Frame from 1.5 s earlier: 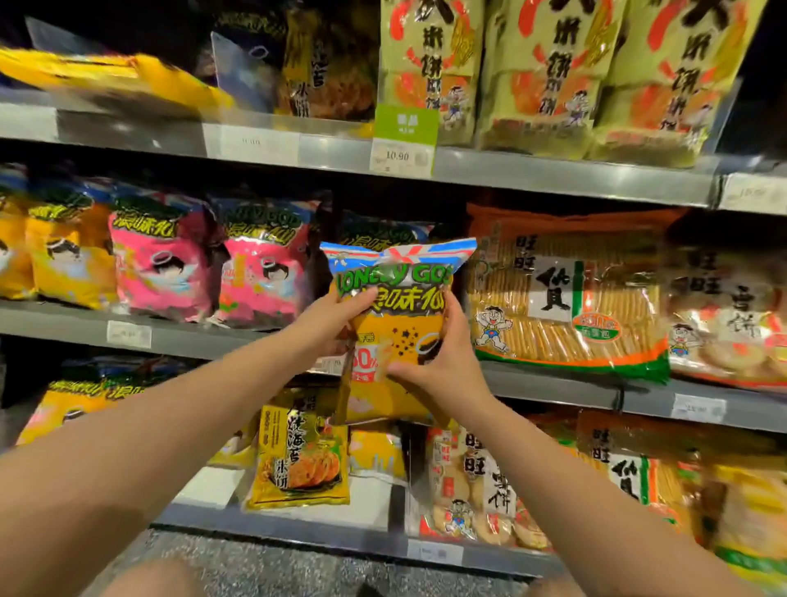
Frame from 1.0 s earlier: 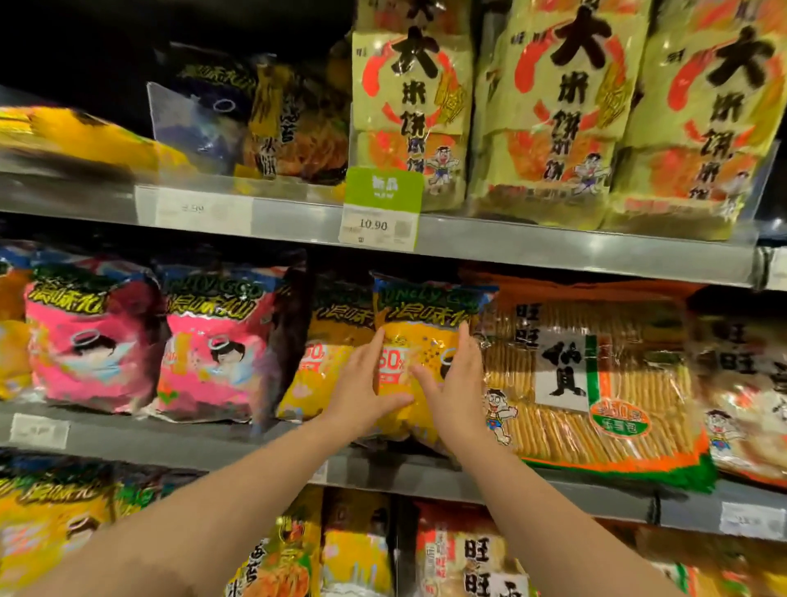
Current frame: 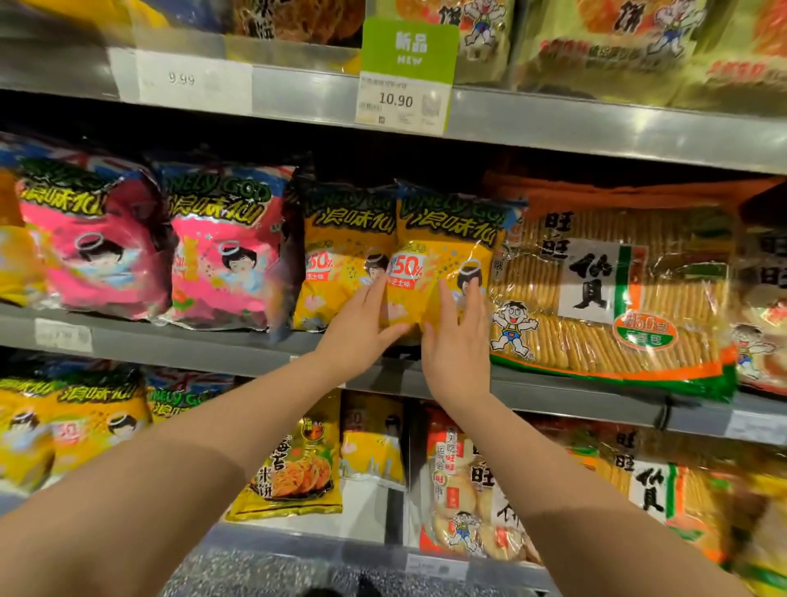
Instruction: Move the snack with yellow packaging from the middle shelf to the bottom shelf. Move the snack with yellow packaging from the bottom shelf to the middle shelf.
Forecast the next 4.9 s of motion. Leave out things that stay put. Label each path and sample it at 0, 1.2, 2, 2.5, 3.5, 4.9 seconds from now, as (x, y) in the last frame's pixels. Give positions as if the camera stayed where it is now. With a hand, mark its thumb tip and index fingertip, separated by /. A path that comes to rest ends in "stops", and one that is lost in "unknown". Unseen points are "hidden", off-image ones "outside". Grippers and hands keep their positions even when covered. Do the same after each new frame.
yellow Lonely God snack bag: (444, 259) (377, 170) stops
yellow seaweed rice cracker bag: (295, 458) (283, 447) (300, 455) (306, 463) (234, 392) outside
left hand: (409, 321)/(386, 267) (241, 430)/(220, 404) (288, 445)/(238, 421) (292, 453)/(248, 431) (170, 386)/(39, 303) outside
right hand: (428, 322)/(444, 280) (285, 465)/(309, 426) (298, 455)/(342, 439) (293, 463)/(342, 440) (199, 419)/(339, 316) (339, 81)/outside

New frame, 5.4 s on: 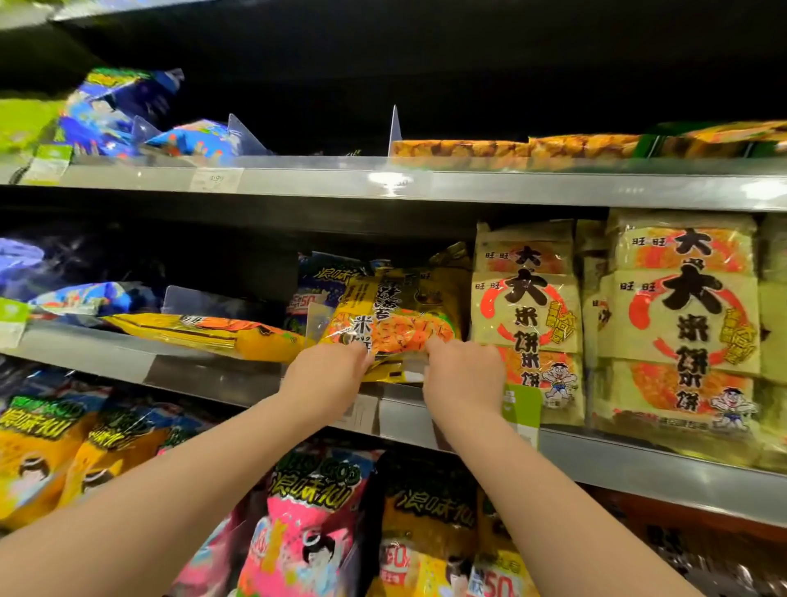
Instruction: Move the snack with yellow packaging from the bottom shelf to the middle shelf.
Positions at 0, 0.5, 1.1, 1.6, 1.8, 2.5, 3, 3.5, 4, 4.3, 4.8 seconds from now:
yellow seaweed rice cracker bag: (209, 335) (209, 335) (209, 335) (207, 335) (210, 331) (367, 301) (391, 312) (395, 337) stops
left hand: (369, 347)/(353, 363) (397, 368)/(382, 356) (255, 386)/(243, 310) (215, 418)/(234, 379) (217, 429)/(232, 381) (330, 417)/(345, 342) (372, 357)/(378, 318) (375, 411)/(371, 374) outside outside outside
right hand: (432, 350)/(429, 347) (381, 392)/(402, 396) (305, 395)/(306, 379) (237, 367)/(240, 385) (230, 375)/(247, 375) (411, 351)/(422, 353) (411, 406)/(409, 384) (419, 440)/(427, 395) outside outside outside

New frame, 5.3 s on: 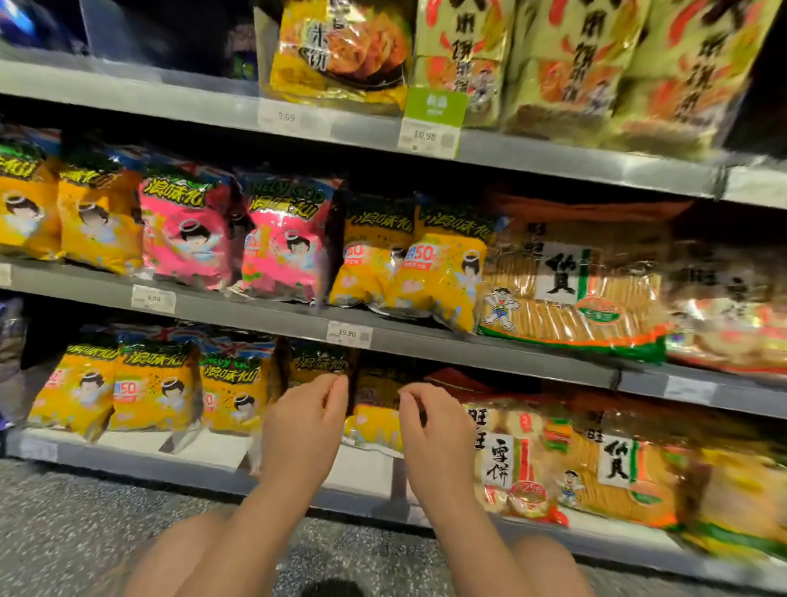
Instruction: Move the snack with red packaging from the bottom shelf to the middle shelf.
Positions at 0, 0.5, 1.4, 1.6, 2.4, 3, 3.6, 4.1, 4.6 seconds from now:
red snow rice cracker bag: (498, 455) (498, 455) (498, 455) (503, 455) (490, 456) (479, 452) (475, 447) (510, 453) (549, 584)
left hand: (339, 375)/(344, 404) (418, 365)/(409, 410) (532, 403)/(520, 406) (530, 414)/(509, 399) (533, 435)/(519, 405) (538, 452)/(527, 409) (531, 472)/(531, 420) (533, 482)/(538, 416) (559, 481)/(547, 404)
right hand: (406, 393)/(390, 397) (497, 397)/(479, 399) (583, 411)/(576, 417) (568, 410)/(569, 421) (535, 440)/(555, 443) (531, 451)/(545, 462) (556, 467)/(556, 458) (592, 466)/(589, 463) (630, 517)/(633, 524)

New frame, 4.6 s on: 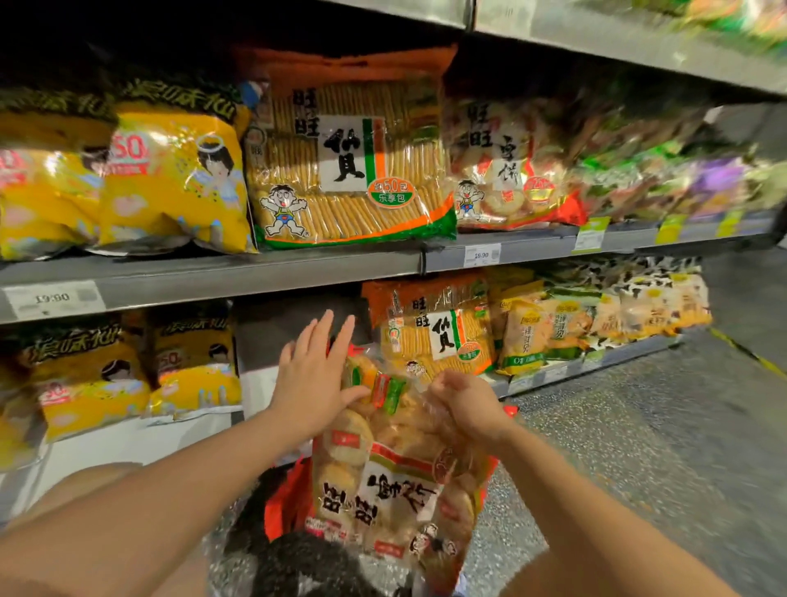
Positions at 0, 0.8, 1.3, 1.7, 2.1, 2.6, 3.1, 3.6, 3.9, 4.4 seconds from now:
red snow rice cracker bag: (387, 474) (374, 405) (333, 379) (306, 402) (336, 329) (340, 314) (339, 313) (340, 318) (340, 319) (338, 328)
orange senbei rice cracker bag: (350, 150) (350, 150) (350, 150) (350, 150) (350, 150) (350, 150) (350, 150) (345, 152) (343, 154) (382, 143)
left hand: (373, 385)/(349, 311) (310, 327)/(311, 333) (313, 295)/(322, 299) (339, 308)/(338, 303) (385, 232)/(368, 219) (383, 241)/(365, 196) (376, 249)/(362, 201) (374, 260)/(354, 208) (374, 262)/(354, 207) (372, 269)/(352, 207)
right hand: (438, 392)/(438, 399) (470, 346)/(468, 354) (434, 341)/(437, 339) (394, 280)/(406, 273) (406, 215)/(453, 198) (409, 205)/(435, 194) (428, 196)/(453, 184) (418, 192)/(444, 197) (446, 191)/(441, 202) (485, 191)/(478, 200)

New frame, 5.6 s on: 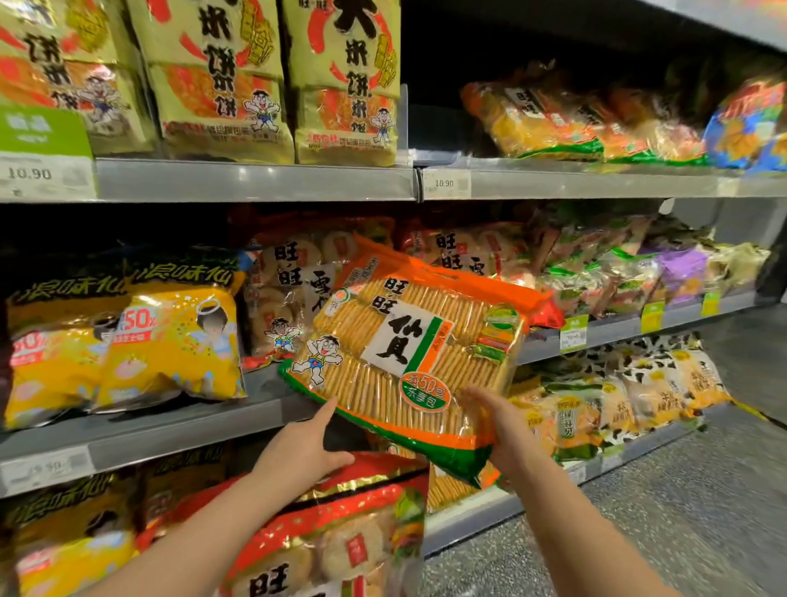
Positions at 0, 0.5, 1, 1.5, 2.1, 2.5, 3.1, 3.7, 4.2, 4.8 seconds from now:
red snow rice cracker bag: (320, 542) (300, 548) outside outside outside outside outside outside stops
orange senbei rice cracker bag: (412, 351) (407, 361) (454, 421) (437, 496) (360, 493) (344, 505) (319, 487) (323, 460) (319, 480) (325, 477)
left hand: (356, 453)/(334, 388) (347, 467)/(332, 395) (349, 536)/(339, 446) (330, 584)/(316, 489) (320, 580)/(308, 513) (323, 575)/(314, 506) (325, 552)/(307, 494) (323, 552)/(318, 500) (321, 548)/(313, 500) (327, 543)/(321, 496)
right hand: (462, 388)/(458, 387) (467, 372)/(470, 373) (521, 416)/(531, 401) (502, 473)/(511, 436) (421, 492)/(426, 458) (397, 503)/(401, 472) (369, 475)/(369, 449) (374, 443)/(375, 427) (371, 468)/(367, 447) (380, 485)/(382, 455)

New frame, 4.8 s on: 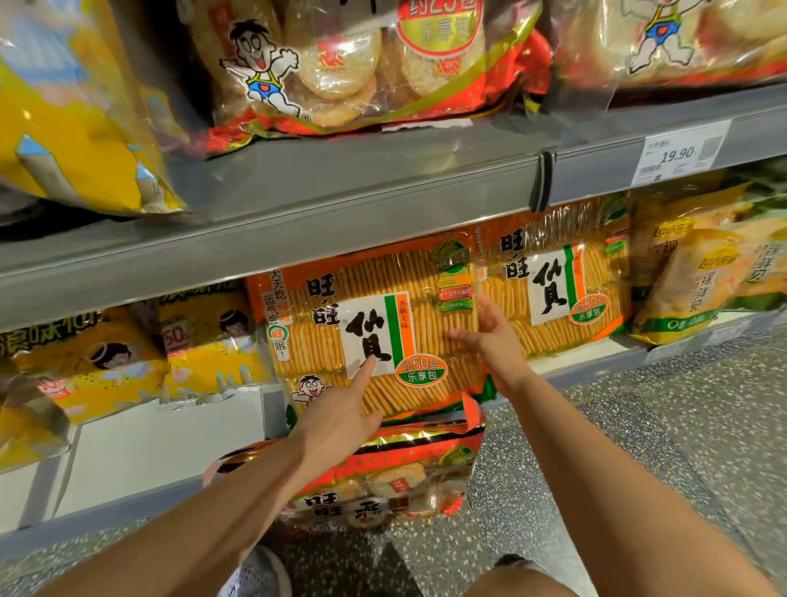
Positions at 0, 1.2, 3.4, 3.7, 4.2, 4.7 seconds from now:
red snow rice cracker bag: (369, 478) (379, 561) outside outside outside outside
orange senbei rice cracker bag: (373, 332) (371, 310) stops
left hand: (380, 408)/(370, 348) (430, 452)/(400, 432) (375, 220)/(349, 69) (366, 202)/(340, 66) (410, 171)/outside (374, 160)/(375, 76)
right hand: (452, 338)/(457, 297) (513, 430)/(505, 395) outside (485, 49)/outside (467, 19)/outside outside

